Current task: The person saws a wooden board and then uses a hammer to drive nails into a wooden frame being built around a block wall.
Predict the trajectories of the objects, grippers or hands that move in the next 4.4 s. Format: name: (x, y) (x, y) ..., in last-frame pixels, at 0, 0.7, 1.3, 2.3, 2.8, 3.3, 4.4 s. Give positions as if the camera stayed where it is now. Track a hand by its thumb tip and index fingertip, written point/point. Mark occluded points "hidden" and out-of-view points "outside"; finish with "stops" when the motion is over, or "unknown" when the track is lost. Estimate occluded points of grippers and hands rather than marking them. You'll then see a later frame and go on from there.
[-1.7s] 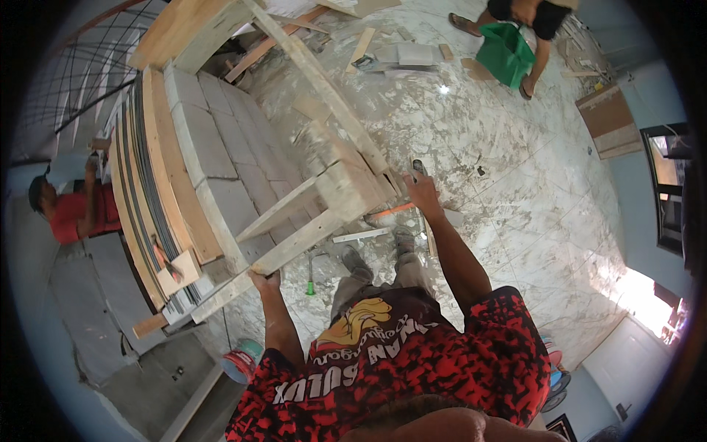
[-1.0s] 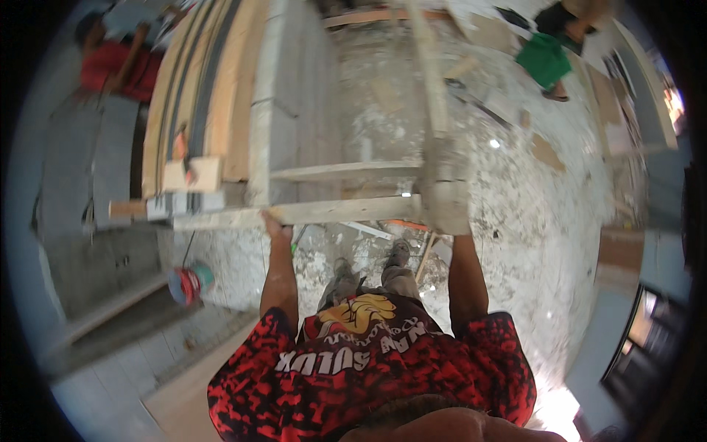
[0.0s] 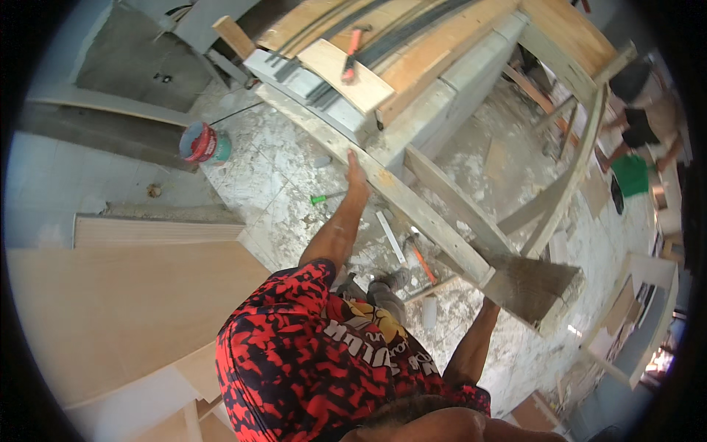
claw hammer with orange handle: (421, 259) (421, 259) (421, 259) (421, 259) (423, 261) (429, 255) (503, 323)
hand saw with dark handle: hidden hidden (430, 318) (364, 234) (343, 231) stops
left hand: (348, 153)/(360, 157) (354, 145)/(354, 153) (355, 149)/(357, 151) (358, 143)/(364, 129) (354, 146)/(364, 125) (365, 144)/(368, 130) (373, 154)/(380, 144)
right hand: (514, 269)/(503, 265) (505, 285)/(502, 281) (429, 331)/(434, 322) (387, 242)/(388, 240) (412, 245)/(417, 243) (421, 241)/(427, 236) (511, 323)/(508, 317)

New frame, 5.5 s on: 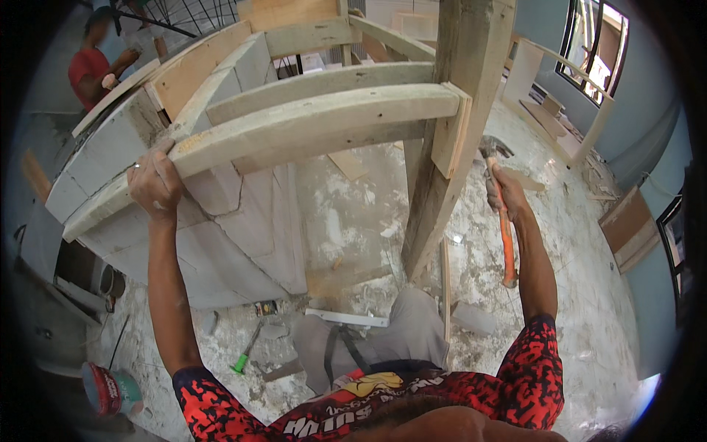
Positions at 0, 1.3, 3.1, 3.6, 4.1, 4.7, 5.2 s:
claw hammer with orange handle: (502, 204) (450, 295) hidden hidden hidden hidden hidden
left hand: (160, 154)/(168, 145) (190, 167)/(172, 140) unknown
right hand: (498, 163)/(491, 178) (448, 294)/(447, 298) (426, 338)/(428, 339) (424, 335)/(426, 337) (413, 317)/(415, 319) (234, 142)/(204, 118) (245, 148)/(211, 122)

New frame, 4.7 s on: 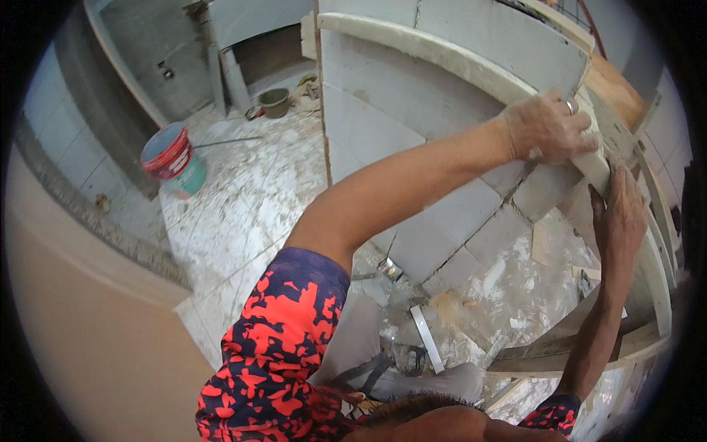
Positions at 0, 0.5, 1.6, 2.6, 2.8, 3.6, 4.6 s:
left hand: (572, 145)/(580, 138) (373, 47)/(387, 22) (373, 51)/(384, 30) (391, 94)/(408, 74) (363, 77)/(386, 63) (215, 117)/(215, 127) (271, 76)/(271, 81)
right hand: (601, 195)/(614, 159) (600, 208)/(611, 166) (597, 213)/(614, 174) (434, 103)/(428, 128) (423, 107)/(414, 114) (407, 118)/(414, 132) (374, 125)/(383, 134)

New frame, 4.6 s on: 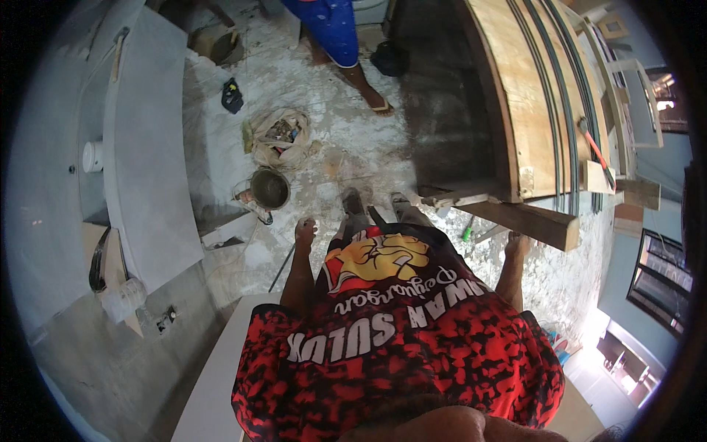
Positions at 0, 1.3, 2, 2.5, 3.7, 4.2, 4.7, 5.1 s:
left hand: (314, 219)/(315, 218) (303, 211)/(300, 214) (330, 199)/(323, 207) (323, 212)/(318, 218) (399, 214)/(399, 211) (496, 256)/(494, 253) (535, 237)/(533, 229) (535, 229)/(528, 219)
right hand: (523, 227)/(526, 225) (409, 125)/(411, 128) (420, 84)/(421, 82) (390, 130)/(396, 127) (427, 251)/(425, 247) (485, 276)/(485, 273) (504, 303)/(502, 301) (523, 249)/(522, 244)

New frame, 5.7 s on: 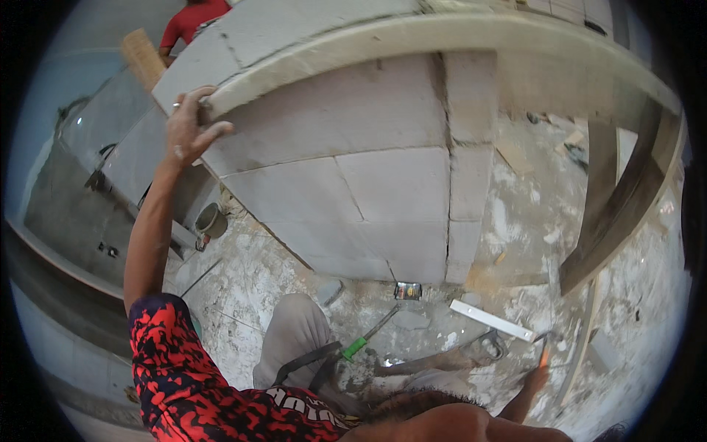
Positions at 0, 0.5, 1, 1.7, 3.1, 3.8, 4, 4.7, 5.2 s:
claw hammer with orange handle: (544, 358) (557, 360) (530, 352) (478, 337) (506, 212) (515, 239) (502, 218) (498, 224) (491, 277)
long metal nail: hidden hidden (215, 158) outside (389, 31) (395, 33) (390, 34) (368, 28) (368, 28)
left hand: (223, 116)/(212, 90) (188, 124)/(182, 109) (288, 162)/(308, 129) (375, 9)/(384, 10) (412, 47)/(421, 34) (408, 47)/(423, 33) (406, 50)/(416, 26) (328, 53)/(333, 42) (323, 53)/(328, 43)
right hand: (543, 368)/(553, 365) (549, 363)/(551, 362) (506, 361)/(509, 347) (457, 361)/(455, 341) (458, 258)/(472, 215) (454, 256)/(467, 235) (457, 259)/(472, 228) (445, 272)/(461, 229) (437, 279)/(445, 257)

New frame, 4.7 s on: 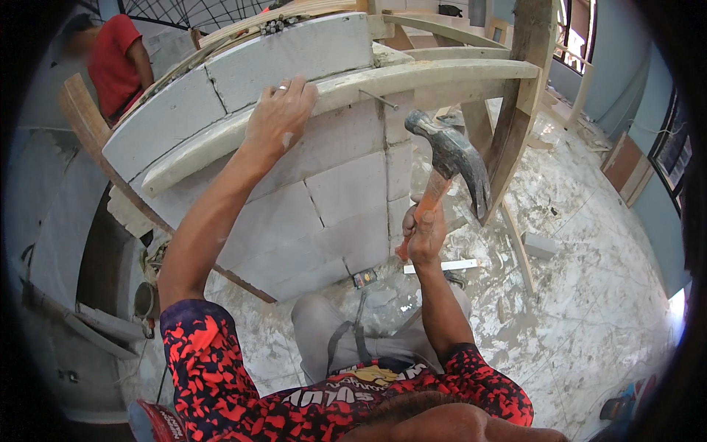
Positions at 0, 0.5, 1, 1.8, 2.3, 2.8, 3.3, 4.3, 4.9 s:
claw hammer with orange handle: (435, 188) (447, 214) (467, 239) (456, 237) (430, 187) (465, 250) (418, 171) (449, 233) (444, 221)
right hand: (430, 217)/(417, 198) (429, 221)/(419, 215) (435, 233)/(420, 229) (429, 228)/(416, 209) (419, 212)/(411, 200) (436, 237)/(420, 216) (417, 202)/(409, 198) (424, 234)/(410, 219) (419, 211)/(412, 215)

